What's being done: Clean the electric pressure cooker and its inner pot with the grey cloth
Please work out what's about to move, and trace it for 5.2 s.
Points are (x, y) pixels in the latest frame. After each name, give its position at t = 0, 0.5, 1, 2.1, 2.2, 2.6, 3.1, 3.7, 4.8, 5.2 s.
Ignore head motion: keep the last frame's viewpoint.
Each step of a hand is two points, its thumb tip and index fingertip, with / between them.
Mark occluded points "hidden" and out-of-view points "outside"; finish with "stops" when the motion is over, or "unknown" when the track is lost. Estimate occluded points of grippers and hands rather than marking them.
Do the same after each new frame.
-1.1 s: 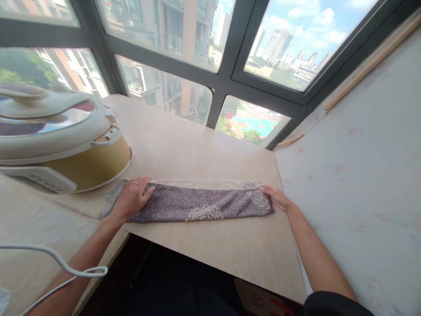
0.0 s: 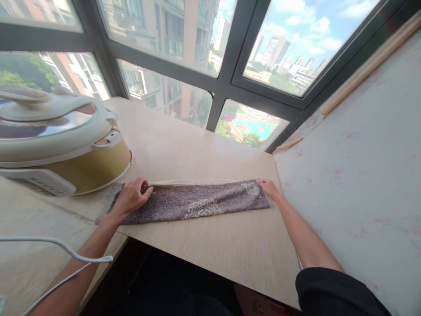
grey patterned cloth: (201, 201) (204, 199) (206, 194) (209, 196) (209, 196) (208, 198) (213, 197) (220, 193) (224, 194) (228, 194)
left hand: (152, 188)/(148, 186) (146, 182)/(146, 182) (140, 175)/(139, 176) (141, 188)/(136, 178) (136, 192)/(129, 183) (138, 201)/(131, 195) (150, 193)/(144, 179) (189, 205)/(190, 190) (213, 208)/(221, 202) (211, 212)/(216, 196)
right hand: (257, 180)/(257, 186) (262, 178)/(262, 181) (261, 180)/(262, 184) (244, 187)/(243, 180) (245, 188)/(243, 181) (229, 189)/(229, 179) (169, 194)/(169, 184) (181, 194)/(185, 188) (208, 184)/(209, 177) (214, 184)/(216, 178)

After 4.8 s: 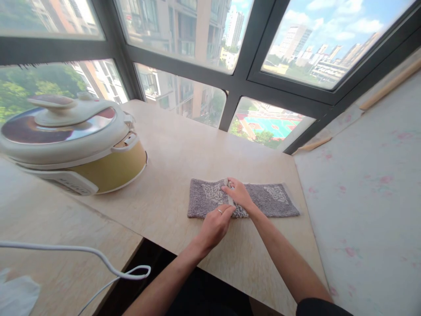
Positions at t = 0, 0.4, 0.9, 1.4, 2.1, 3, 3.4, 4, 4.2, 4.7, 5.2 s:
grey patterned cloth: (240, 199) (243, 199) (236, 199) (234, 202) (232, 204) (216, 201) (216, 200) (218, 201) (219, 202) (229, 200) (238, 206)
left hand: (228, 214)/(237, 208) (225, 217)/(231, 201) (210, 213)/(209, 200) (206, 212)/(207, 204) (205, 212)/(208, 204) (205, 212)/(208, 204) (205, 213)/(208, 205) (187, 201)/(181, 192) (187, 192)/(187, 187) (244, 216)/(251, 210) (243, 217)/(244, 204)
right hand: (222, 187)/(223, 179) (228, 187)/(230, 180) (272, 192)/(276, 186) (275, 203)/(280, 205) (285, 208)/(285, 207) (224, 200)/(221, 184) (229, 203)/(225, 192) (221, 208)/(216, 194) (215, 212)/(213, 196) (256, 195)/(242, 193) (250, 204)/(253, 195)

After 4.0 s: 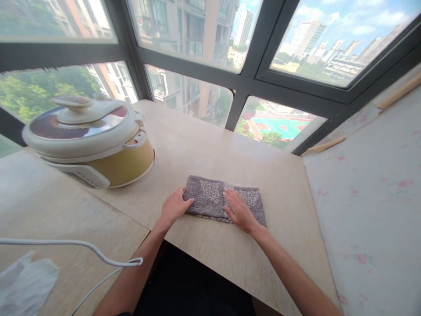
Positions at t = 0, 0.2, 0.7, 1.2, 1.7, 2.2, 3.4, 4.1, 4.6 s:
grey patterned cloth: (222, 200) (223, 201) (234, 199) (242, 205) (240, 207) (239, 213) (245, 201) (242, 210) (233, 211)
left hand: (192, 198)/(187, 190) (193, 190)/(192, 184) (249, 215)/(256, 210) (248, 217)/(249, 204) (245, 218)/(240, 200) (226, 197)/(225, 194) (255, 225)/(244, 198) (249, 230)/(227, 195) (242, 223)/(229, 194)
right hand: (225, 207)/(220, 193) (219, 210)/(217, 195) (261, 195)/(247, 193) (255, 204)/(258, 195) (249, 203)/(257, 196) (247, 204)/(246, 204) (246, 206)/(244, 197) (251, 212)/(243, 205) (259, 210)/(234, 202)

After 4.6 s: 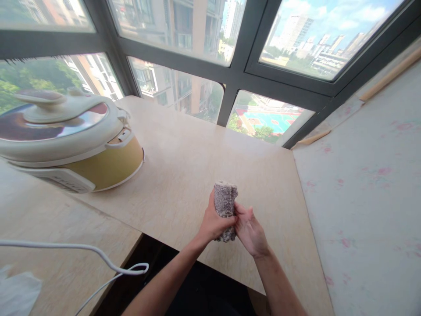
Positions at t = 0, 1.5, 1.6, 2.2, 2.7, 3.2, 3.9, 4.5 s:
grey patterned cloth: (226, 207) (240, 202) (239, 200) (240, 201) (238, 202) (307, 239) (317, 249) hidden
left hand: (235, 218)/(222, 190) (237, 223)/(235, 203) (235, 220)/(237, 206) (230, 214)/(233, 200) (234, 211)/(229, 180) (228, 207)/(230, 200) (217, 221)/(222, 215) (59, 200)/(61, 195)
right hand: (251, 204)/(226, 198) (242, 195)/(240, 195) unknown

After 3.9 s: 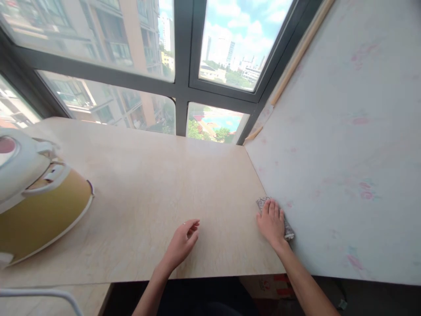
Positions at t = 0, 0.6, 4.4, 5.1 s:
white and gold electric pressure cooker: (38, 209) (38, 209) (171, 211) (170, 209)
round pressure cooker lid: (14, 160) (14, 160) (164, 178) (161, 178)
left hand: (196, 231)/(200, 223) outside (111, 167)/(108, 165) (107, 171)/(109, 168)
right hand: (260, 212)/(267, 201) (204, 205)/(207, 201) (214, 174)/(213, 185) (154, 152)/(169, 147)

